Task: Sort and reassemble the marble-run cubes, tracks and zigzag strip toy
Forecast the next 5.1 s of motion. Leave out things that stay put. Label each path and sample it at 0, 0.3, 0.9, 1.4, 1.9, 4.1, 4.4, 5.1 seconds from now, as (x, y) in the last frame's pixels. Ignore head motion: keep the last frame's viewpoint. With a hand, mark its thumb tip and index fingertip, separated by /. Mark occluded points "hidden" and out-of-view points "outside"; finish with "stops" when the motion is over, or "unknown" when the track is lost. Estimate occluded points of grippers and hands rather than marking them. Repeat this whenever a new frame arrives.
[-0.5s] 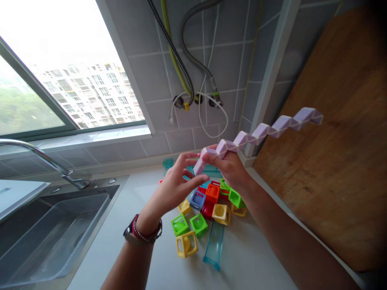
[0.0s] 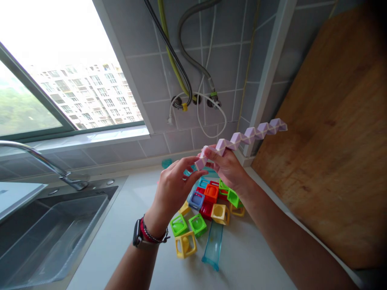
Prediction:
pink zigzag strip toy: (243, 139) (253, 143) (203, 149) (164, 156) (166, 162) (132, 239) stops
left hand: (205, 172)/(200, 161) (190, 161)/(193, 164) (152, 148)/(160, 156) (98, 155)/(121, 154) (153, 149)/(167, 151) outside unknown
right hand: (206, 150)/(205, 151) (200, 160)/(202, 155) (204, 151)/(201, 150) (214, 144)/(210, 144) (179, 187)/(177, 180) outside outside outside

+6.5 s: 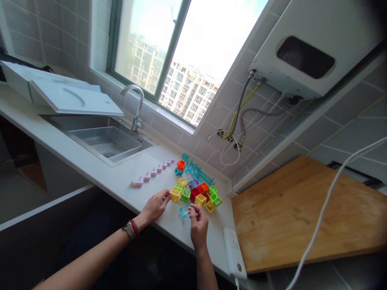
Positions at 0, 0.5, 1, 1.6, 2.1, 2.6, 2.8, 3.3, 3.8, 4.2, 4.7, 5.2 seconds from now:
yellow marble-run cube: (175, 193) (168, 191) (173, 194) (191, 210) (207, 226) stops
yellow marble-run cube: (183, 183) (183, 183) (183, 183) (183, 183) (183, 183) (183, 183) (183, 183) (184, 186) (175, 181) (174, 179) (170, 174) (174, 200)
left hand: (171, 197)/(171, 200) (165, 190)/(165, 195) (168, 196)/(169, 198) (170, 201)/(172, 202) (167, 194)/(168, 197) (170, 195)/(169, 195) (176, 188)/(172, 185) (182, 186)/(178, 185) (176, 181)/(171, 181) (173, 181)/(170, 179) (169, 176)/(165, 171) (169, 203)/(172, 197)
right hand: (194, 211)/(191, 207) (175, 212)/(177, 200) (184, 210)/(187, 202) (190, 213)/(194, 205) (210, 232)/(214, 221) (204, 233)/(216, 217) (208, 230)/(218, 216) (172, 198)/(183, 183) (170, 197)/(179, 189) (167, 197)/(177, 182) (170, 195)/(180, 182) (208, 234)/(214, 222)

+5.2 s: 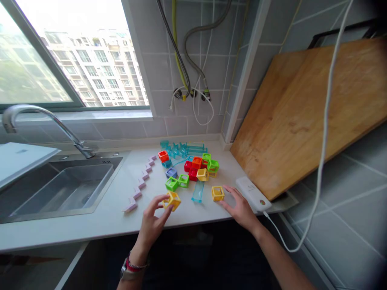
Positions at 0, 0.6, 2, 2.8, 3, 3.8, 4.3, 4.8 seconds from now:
yellow marble-run cube: (218, 193) (217, 207) (191, 210) (191, 211) (191, 212) (186, 207) (167, 210) (163, 206)
yellow marble-run cube: (172, 201) (177, 211) (179, 214) (179, 216) (179, 217) (176, 209) (156, 209) (151, 208)
left hand: (170, 206)/(169, 198) (180, 218)/(176, 214) (181, 221)/(178, 217) (187, 221)/(182, 209) (188, 222)/(182, 210) (173, 207)/(174, 201) (154, 204)/(158, 200) (145, 213)/(145, 205)
right hand: (223, 201)/(222, 187) (222, 212)/(219, 198) (195, 216)/(193, 203) (194, 220)/(191, 201) (195, 220)/(191, 202) (196, 220)/(193, 199) (197, 218)/(190, 205) (206, 199)/(202, 198)

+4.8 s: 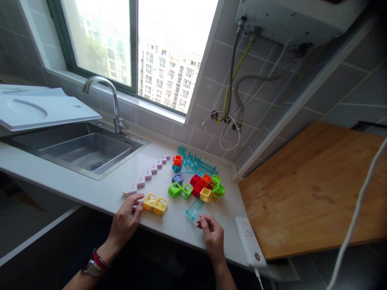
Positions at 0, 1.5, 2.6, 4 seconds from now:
yellow marble-run cube: (206, 195) (208, 193) (205, 187) (159, 229)
left hand: (144, 202)/(146, 195) (202, 195)/(203, 191) (202, 192)/(203, 187) (163, 244)/(164, 237)
right hand: (202, 218)/(199, 216) (218, 199)/(217, 191) (213, 199)/(216, 190) (206, 206)/(203, 203)

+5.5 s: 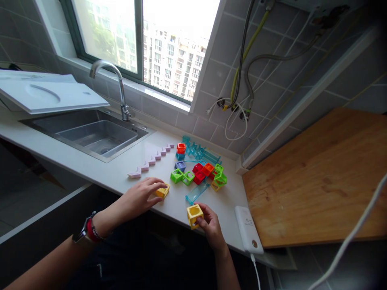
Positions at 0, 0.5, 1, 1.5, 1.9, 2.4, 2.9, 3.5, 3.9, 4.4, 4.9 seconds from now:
yellow marble-run cube: (163, 191) (165, 187) (164, 170) (165, 177) (163, 179) stops
yellow marble-run cube: hidden (156, 186) (164, 181) (161, 182) (159, 191) stops
yellow marble-run cube: (195, 216) (197, 216) (197, 216) (195, 213) (196, 211) (198, 210) (173, 193) (171, 192) stops
left hand: (162, 199)/(168, 190) (160, 192)/(166, 181) (165, 174)/(163, 170) (171, 185)/(165, 178) (163, 176)/(161, 179) (159, 173)/(159, 177) stops
right hand: (198, 218)/(195, 206) (200, 217)/(197, 206) (200, 217)/(197, 205) (197, 221)/(198, 203) (198, 217)/(201, 206) (200, 213)/(202, 201) (173, 194)/(178, 192) (169, 196)/(176, 191) (166, 197)/(174, 192) stops

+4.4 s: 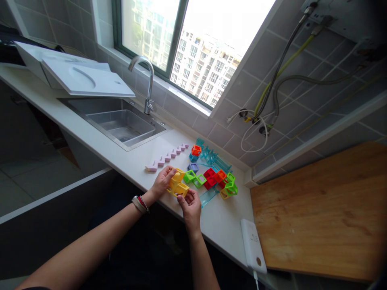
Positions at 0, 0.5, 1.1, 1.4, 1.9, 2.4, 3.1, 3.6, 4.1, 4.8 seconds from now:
yellow marble-run cube: (182, 190) (182, 190) (186, 188) (190, 190) (179, 190) (178, 189) (180, 192) (180, 192) (180, 192) hidden
left hand: (176, 170)/(175, 174) (177, 170)/(175, 174) (179, 170)/(179, 173) (182, 177)/(180, 174) (173, 175)/(174, 171) (167, 166)/(170, 166) (168, 168)/(169, 164) (220, 204)/(236, 193) (226, 196)/(239, 187) (228, 188)/(236, 185)
right hand: (180, 196)/(186, 191) (180, 196)/(186, 191) (185, 197)/(196, 188) (188, 195)/(196, 187) (176, 199)/(185, 187) (180, 199)/(183, 193) (229, 199)/(226, 200) (224, 198)/(224, 193) (217, 198)/(216, 194) (230, 200)/(227, 199)

